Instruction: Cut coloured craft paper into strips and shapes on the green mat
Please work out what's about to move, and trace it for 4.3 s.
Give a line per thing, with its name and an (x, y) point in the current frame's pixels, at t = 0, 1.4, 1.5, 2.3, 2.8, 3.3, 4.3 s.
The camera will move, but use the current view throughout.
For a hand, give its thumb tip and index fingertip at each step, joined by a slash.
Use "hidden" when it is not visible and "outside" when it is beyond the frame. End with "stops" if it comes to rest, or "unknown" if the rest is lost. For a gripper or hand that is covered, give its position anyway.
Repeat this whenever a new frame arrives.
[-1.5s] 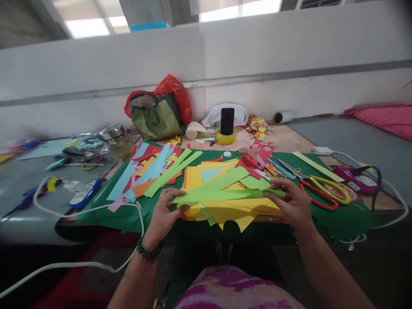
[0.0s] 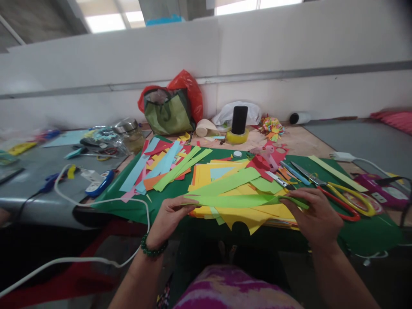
folded lime green paper strip: (239, 201) (235, 195) (236, 195) (237, 196) (238, 196) (234, 194) (232, 192)
left hand: (197, 205)/(199, 204) (187, 195)/(180, 193) (187, 195)/(180, 193) (192, 196)/(188, 196) (191, 197)/(186, 195) (188, 195)/(180, 194) (193, 192)/(186, 195)
right hand: (283, 197)/(287, 195) (280, 191)/(288, 184) (281, 192)/(288, 184) (284, 195)/(290, 189) (281, 194)/(290, 188) (282, 192)/(291, 187) (277, 188)/(284, 187)

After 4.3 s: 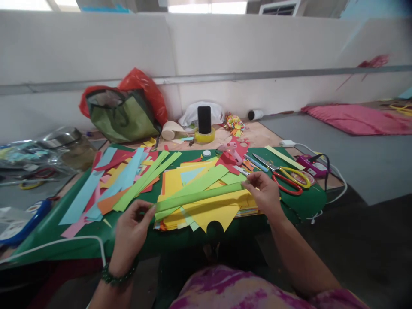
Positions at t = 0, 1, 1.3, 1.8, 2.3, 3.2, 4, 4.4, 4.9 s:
folded lime green paper strip: (202, 196) (208, 197) (209, 198) (210, 197) (212, 197) (208, 199) (203, 198) stops
left hand: (159, 206)/(153, 210) (163, 209)/(177, 196) (174, 214)/(183, 210) (200, 236)/(201, 201) (197, 243)/(199, 202) (186, 249)/(182, 212) (169, 206)/(167, 201) (166, 202)/(167, 203) (162, 208)/(162, 212)
right hand: (242, 182)/(247, 180) (237, 187)/(237, 177) (237, 188)/(238, 176) (237, 187)/(236, 179) (238, 187)/(237, 180) (235, 189)/(239, 185) stops

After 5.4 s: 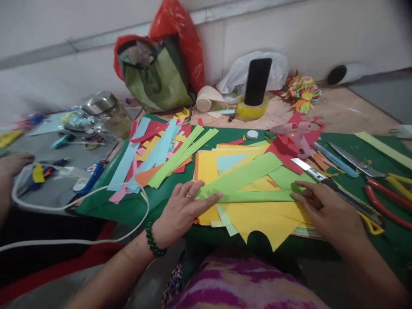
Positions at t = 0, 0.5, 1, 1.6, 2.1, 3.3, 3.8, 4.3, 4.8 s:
folded lime green paper strip: (246, 197) (246, 196) (246, 197) (250, 201) (239, 203) (250, 209) (249, 200) stops
left hand: (194, 200)/(217, 192) (207, 213)/(218, 201) (211, 199)/(199, 192) (211, 200)/(200, 194) (205, 208)/(199, 209) (201, 206)/(198, 211) (201, 196)/(201, 201) (202, 196)/(200, 197) (201, 196)/(198, 199)
right hand: (294, 193)/(293, 184) (294, 193)/(292, 185) (296, 194)/(291, 184) (231, 202)/(233, 196) (226, 205)/(226, 201) (231, 206)/(238, 215) (230, 199)/(239, 206) (230, 197)/(240, 201) (229, 198)/(239, 202)

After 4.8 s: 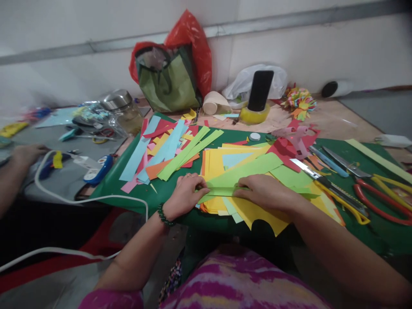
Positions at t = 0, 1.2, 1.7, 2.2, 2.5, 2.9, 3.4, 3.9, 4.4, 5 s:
folded lime green paper strip: (252, 191) (255, 189) (259, 192) (256, 193) (259, 191) (254, 190) (253, 191) (253, 188) (262, 191) (248, 190)
left hand: (207, 189)/(204, 192) (214, 197)/(226, 193) (228, 223)/(234, 196) (232, 241)/(235, 197) (240, 247)/(239, 196) (242, 242)/(238, 196) (244, 221)/(237, 196) (256, 195)/(253, 186) (267, 193)/(265, 195) (276, 191)/(275, 187)
right hand: (235, 191)/(243, 196) (246, 189)/(252, 190) (265, 190)/(268, 191) (266, 190)/(267, 188) (258, 194)/(249, 190) (256, 205)/(252, 200) (303, 196)/(288, 190) (294, 193)/(302, 193) (316, 197)/(318, 188) (298, 197)/(297, 184)

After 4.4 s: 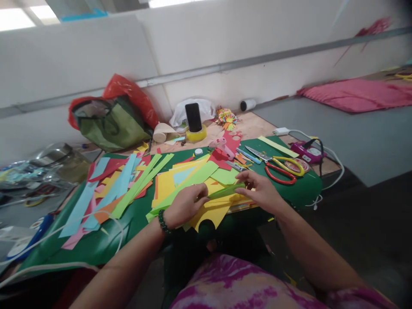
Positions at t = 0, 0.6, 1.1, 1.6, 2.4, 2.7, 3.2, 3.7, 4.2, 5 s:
folded lime green paper strip: (201, 197) (194, 200) (191, 195) (195, 199) (199, 200) (196, 199) (198, 196) (199, 195) (199, 194) (193, 196)
yellow and black utility knife: (246, 170) (246, 170) (246, 170) (246, 170) (246, 170) (246, 170) (246, 170) (246, 170) (246, 170) (272, 176)
left hand: (206, 197)/(205, 199) (214, 193)/(215, 190) (246, 240)/(229, 193) (200, 240)/(189, 200) (174, 238)/(168, 209) (175, 239)/(167, 209) (170, 235)/(165, 208) (173, 238)/(162, 207) (169, 235)/(162, 206) (216, 192)/(212, 184)
right hand: (234, 188)/(236, 180) (228, 192)/(226, 182) (230, 190)/(225, 180) (232, 191)/(224, 179) (231, 191)/(229, 183) (227, 194)/(217, 188) (244, 198)/(227, 195) (174, 221)/(172, 218) (243, 194)/(235, 194) (282, 186)/(282, 181)

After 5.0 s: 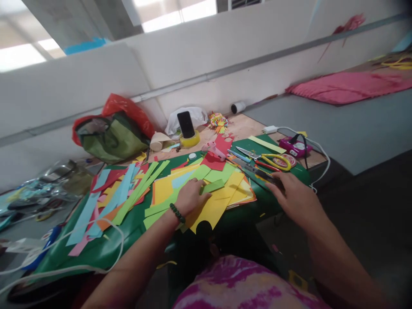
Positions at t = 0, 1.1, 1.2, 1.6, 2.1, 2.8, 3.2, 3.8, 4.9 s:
folded lime green paper strip: (188, 198) (193, 206) (193, 206) (192, 207) (191, 208) (191, 208) (191, 208) (191, 208) (198, 204)
yellow and black utility knife: (259, 173) (252, 195) (252, 196) (251, 200) (252, 199) (251, 206) (244, 203) (243, 207) (237, 204)
left hand: (209, 193)/(206, 186) (215, 199)/(217, 199) (215, 198)/(216, 200) (221, 202)/(225, 190) (233, 219)/(231, 192) unknown
right hand: (268, 182)/(269, 177) (263, 200)/(258, 194) (263, 201)/(257, 195) (263, 204)/(255, 198) (267, 202)/(257, 197) (262, 209)/(252, 203) (256, 207)/(247, 201) (251, 210)/(242, 205) (248, 207)/(242, 202)

